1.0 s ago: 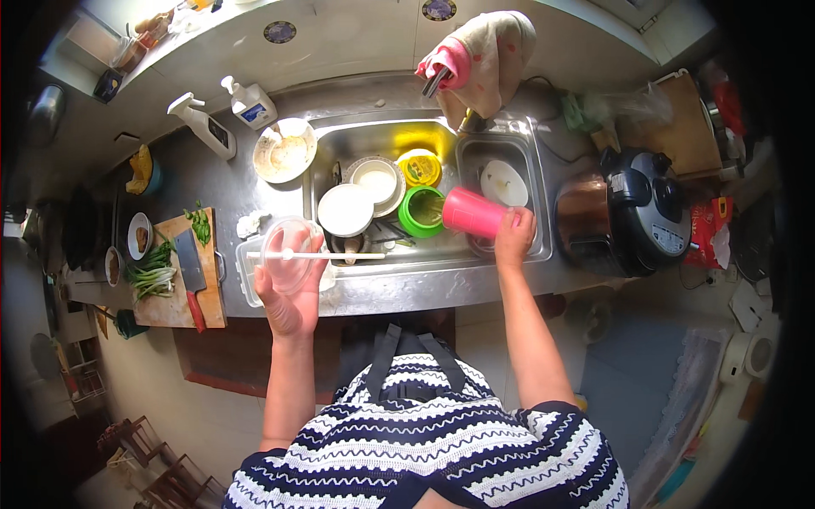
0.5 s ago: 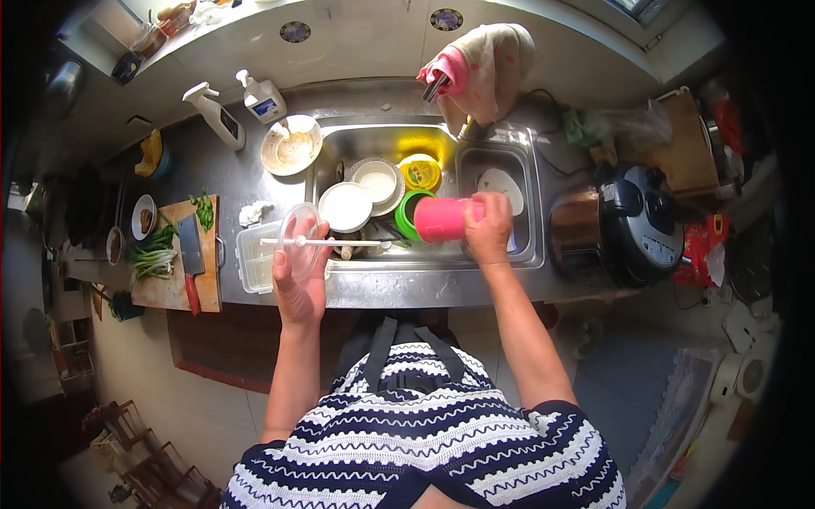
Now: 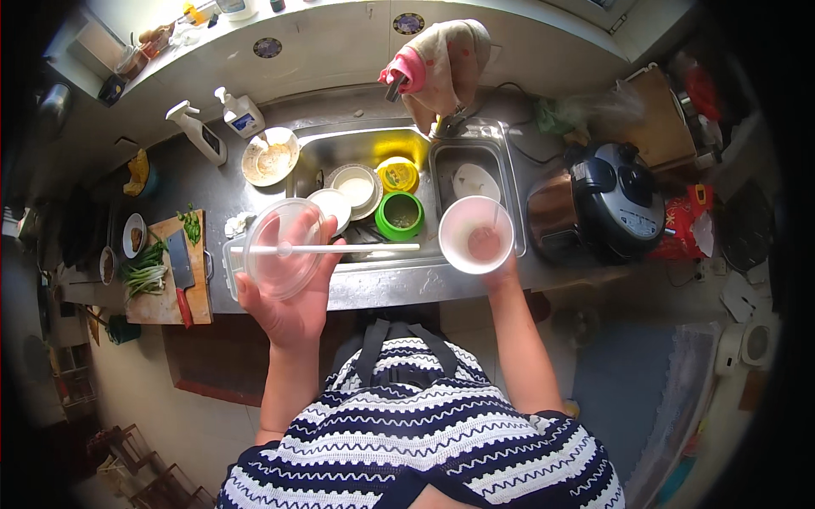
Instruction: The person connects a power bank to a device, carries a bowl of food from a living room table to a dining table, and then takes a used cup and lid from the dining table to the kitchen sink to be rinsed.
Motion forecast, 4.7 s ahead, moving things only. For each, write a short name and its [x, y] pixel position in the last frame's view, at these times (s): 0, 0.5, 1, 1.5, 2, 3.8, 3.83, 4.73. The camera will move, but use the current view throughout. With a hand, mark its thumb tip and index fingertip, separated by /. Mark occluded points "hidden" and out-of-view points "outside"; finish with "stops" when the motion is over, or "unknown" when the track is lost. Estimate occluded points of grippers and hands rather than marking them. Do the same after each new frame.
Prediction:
pink plastic cup: [478, 237] [474, 267] [442, 257] [441, 265] [445, 267] [414, 296] [412, 296] [459, 336]
clear lid with white straw: [284, 248] [339, 265] [422, 280] [406, 255] [396, 253] [392, 260] [387, 260] [462, 295]
left hand: [233, 276]/[277, 212] [278, 307]/[336, 207] [445, 327]/[429, 258] [420, 279]/[390, 226] [416, 275]/[389, 231] [378, 334]/[373, 210] [391, 341]/[387, 217] [462, 370]/[472, 315]
right hand: [500, 222]/[478, 214] [492, 241]/[472, 239] [462, 246]/[440, 242] [476, 255]/[461, 253] [488, 257]/[474, 252] [426, 261]/[400, 263] [425, 261]/[398, 263] [457, 312]/[429, 305]

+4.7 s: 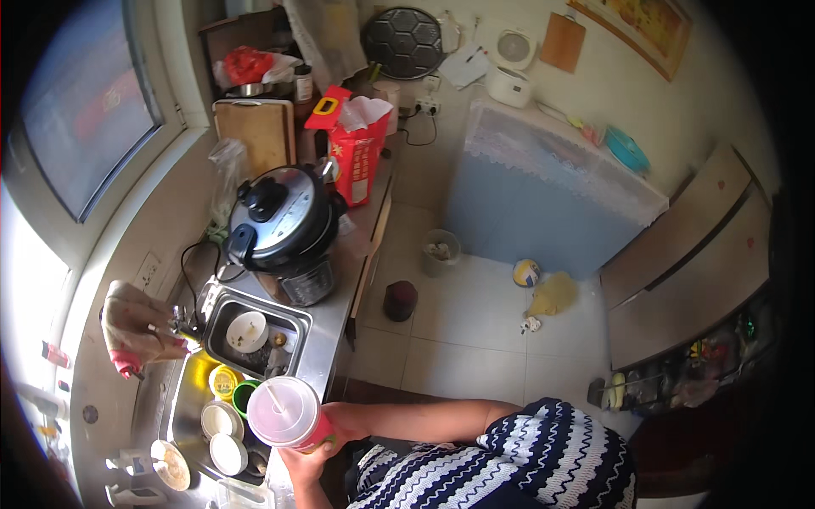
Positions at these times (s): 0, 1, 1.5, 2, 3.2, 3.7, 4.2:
pink plastic cup: [304, 431] [605, 253] [608, 166] [562, 98] [522, 93] [538, 89] [538, 89]
clear lid with white straw: [283, 411] [590, 252] [611, 173] [565, 90] [522, 85] hidden hidden
left hand: [331, 442]/[297, 412] [576, 249]/[575, 265] [611, 150]/[648, 179] [608, 116]/[618, 137] [589, 141]/[586, 139] [544, 211]/[551, 219] [538, 294]/[536, 292]
right hand: [304, 415]/[295, 431] [581, 274]/[584, 260] [597, 187]/[602, 178] [554, 103]/[560, 97] [516, 97]/[525, 90] [543, 114]/[537, 112] [491, 256]/[483, 260]

